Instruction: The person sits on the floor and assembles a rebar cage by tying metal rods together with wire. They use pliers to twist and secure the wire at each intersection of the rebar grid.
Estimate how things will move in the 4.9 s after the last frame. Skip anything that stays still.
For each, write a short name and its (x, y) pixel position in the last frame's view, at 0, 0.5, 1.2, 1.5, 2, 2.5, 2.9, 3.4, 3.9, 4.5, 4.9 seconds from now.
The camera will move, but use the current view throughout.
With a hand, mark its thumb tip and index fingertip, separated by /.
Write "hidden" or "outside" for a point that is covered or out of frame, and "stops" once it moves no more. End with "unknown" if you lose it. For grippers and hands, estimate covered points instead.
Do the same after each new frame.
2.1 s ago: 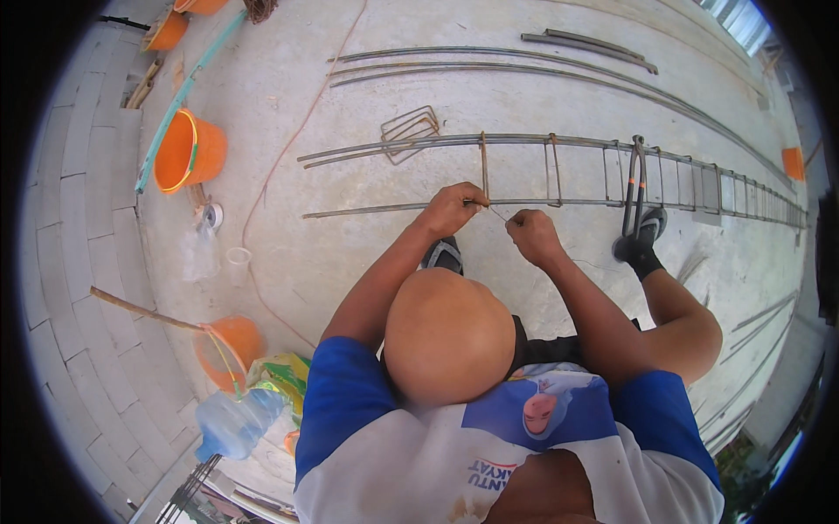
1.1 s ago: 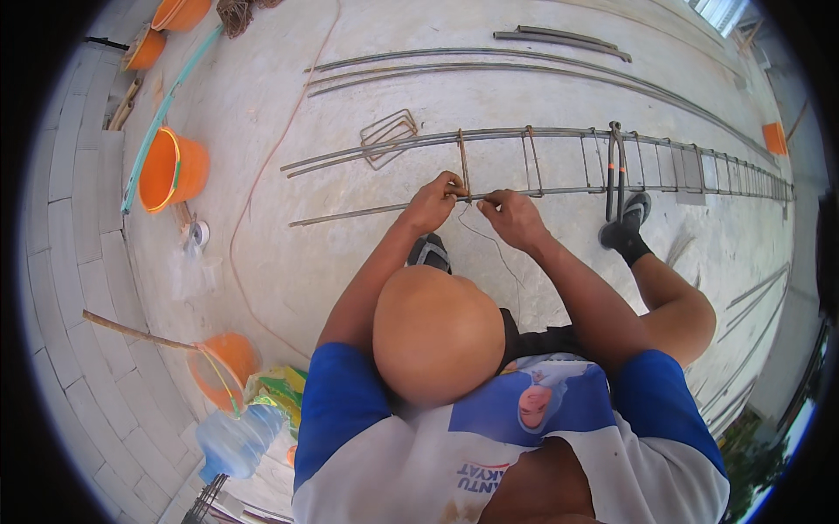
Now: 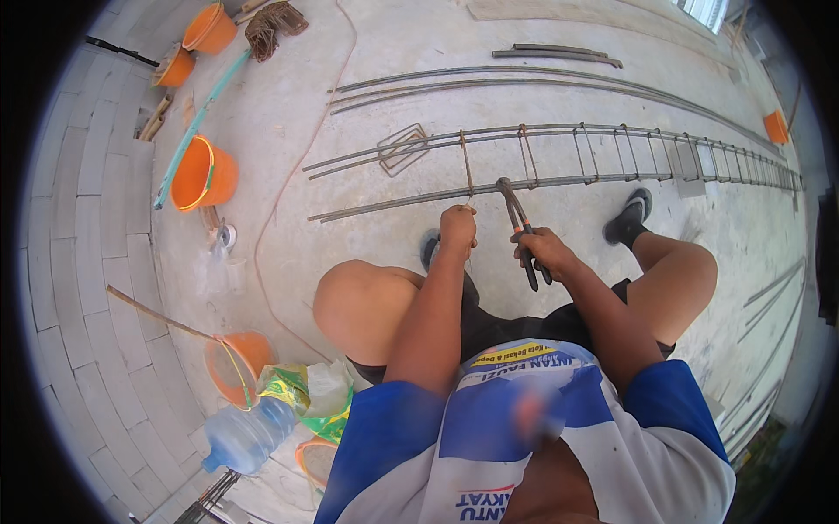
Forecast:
black pliers with orange bands: (523, 229) (492, 239) (486, 238) (491, 235) (495, 237) (500, 237) (500, 234) (506, 228) (499, 232) (510, 232) (499, 234)
thin tie wire: (471, 238) hidden hidden hidden (530, 264) hidden hidden hidden hidden hidden hidden
left hand: (466, 208)/(472, 208) (477, 217)/(480, 221) (476, 219)/(475, 220) (482, 216)/(477, 222) (491, 198)/(491, 207) (492, 188)/(501, 200) (494, 190)/(499, 205) (500, 189)/(504, 200) (496, 190)/(503, 197) (509, 192)/(513, 208) (497, 190)/(503, 202)
right hand: (517, 241)/(515, 244) (494, 255)/(489, 232) (490, 245)/(491, 234) (489, 230)/(491, 237) (521, 217)/(532, 227) (514, 242)/(496, 263) (508, 258)/(515, 265) (516, 260)/(536, 244) (504, 241)/(507, 258) (508, 256)/(530, 260) (503, 253)/(507, 263)

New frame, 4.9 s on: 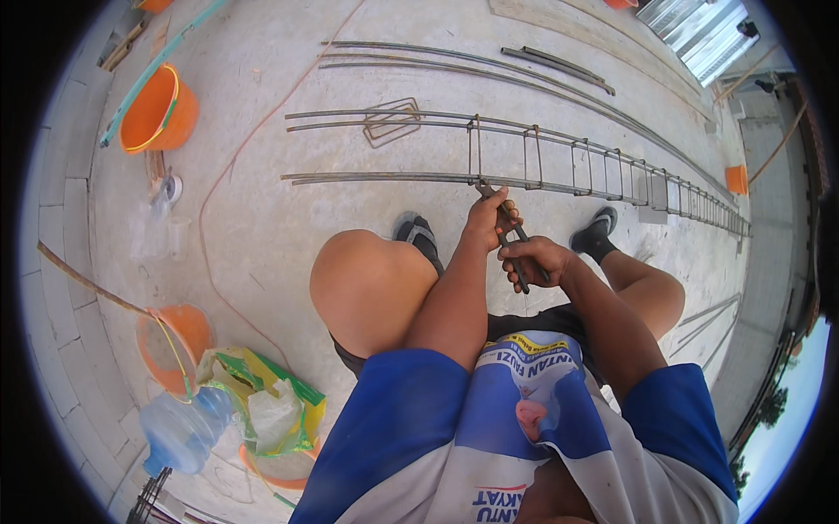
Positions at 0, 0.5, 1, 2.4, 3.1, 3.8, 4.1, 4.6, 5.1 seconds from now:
black pliers with orange bands: (510, 231) (504, 228) (505, 230) (510, 230) (502, 230) (509, 228) (505, 226) (512, 216) (572, 157)
thin tie wire: hidden hidden hidden hidden hidden (436, 163) (430, 159) (420, 157) (494, 193)
left hand: (502, 185)/(504, 198) (493, 178)/(504, 200) (499, 183)/(500, 197) (493, 184)/(496, 197) (485, 187)/(491, 198) (442, 167)/(442, 170) (433, 161)/(433, 164) (429, 162)/(432, 165) (490, 159)/(486, 156)
right hand: (507, 250)/(506, 260) (508, 255)/(504, 256) (500, 267)/(515, 267) (528, 246)/(512, 254) (519, 257)/(498, 238) (524, 262)/(523, 226) (528, 253)/(518, 221) (536, 248)/(528, 212) (545, 177)/(559, 158)

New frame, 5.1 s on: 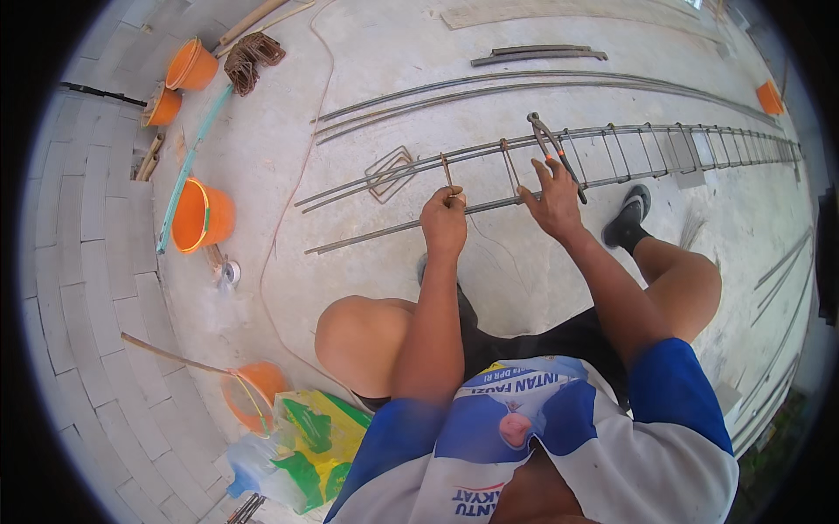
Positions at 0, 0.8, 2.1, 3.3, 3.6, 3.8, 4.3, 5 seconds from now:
thin tie wire: (475, 225) (436, 157) (445, 162) (448, 167) (445, 169) (446, 166) (435, 162) (436, 161)
left hand: (460, 195)/(458, 192) (400, 139)/(404, 153) (440, 156)/(441, 159) (440, 171)/(441, 155) (438, 168)/(442, 160) (438, 167)/(445, 161) (441, 167)/(436, 150) (444, 161)/(441, 161)
right hand: (526, 191)/(536, 164) (478, 183)/(465, 174) (451, 168)/(453, 174) (449, 171)/(457, 178) (450, 173)/(457, 179) (451, 173)/(458, 179) (443, 150)/(445, 149) (432, 148)/(424, 127)

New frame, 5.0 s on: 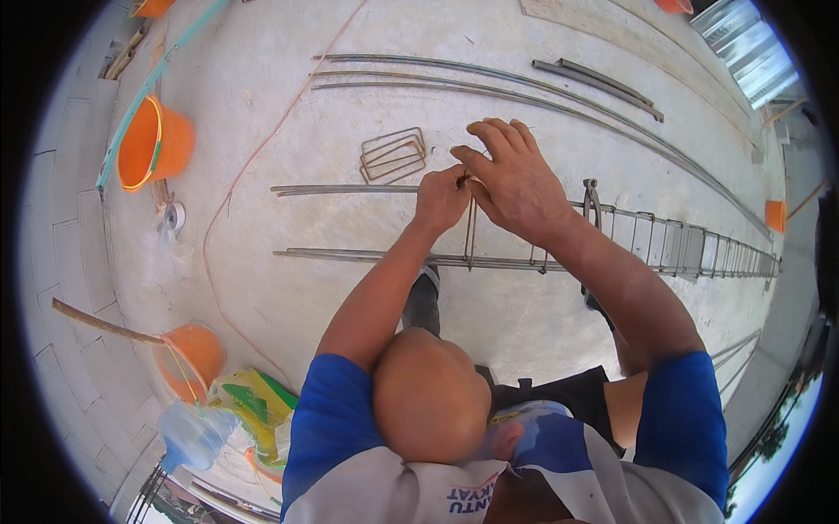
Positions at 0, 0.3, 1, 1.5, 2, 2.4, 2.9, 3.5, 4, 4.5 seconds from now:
black pliers with orange bands: (593, 212) (594, 236) (556, 169) (512, 138) (512, 150) (522, 142) (519, 144) (526, 142) (509, 138) (531, 153)
thin tie wire: (467, 177) (487, 149) (476, 141) (476, 142) (488, 143) hidden hidden hidden hidden hidden
left hand: (477, 182)/(472, 177) (479, 171)/(470, 175) (474, 162)/(467, 173) (475, 162)/(468, 172) (502, 169)/(484, 141) (533, 162)/(515, 140) (540, 167)/(526, 142) (537, 167)/(524, 142) (547, 164)/(530, 167) (556, 173)/(537, 165)
right hand: (482, 180)/(484, 147) (582, 259)/(608, 229) (585, 172)/(556, 145) (539, 136)/(505, 119) (558, 150)/(547, 143) (554, 140)/(526, 116) (562, 129)/(566, 124) (567, 118)/(566, 114) (539, 119)/(538, 111) (573, 157)/(577, 147)

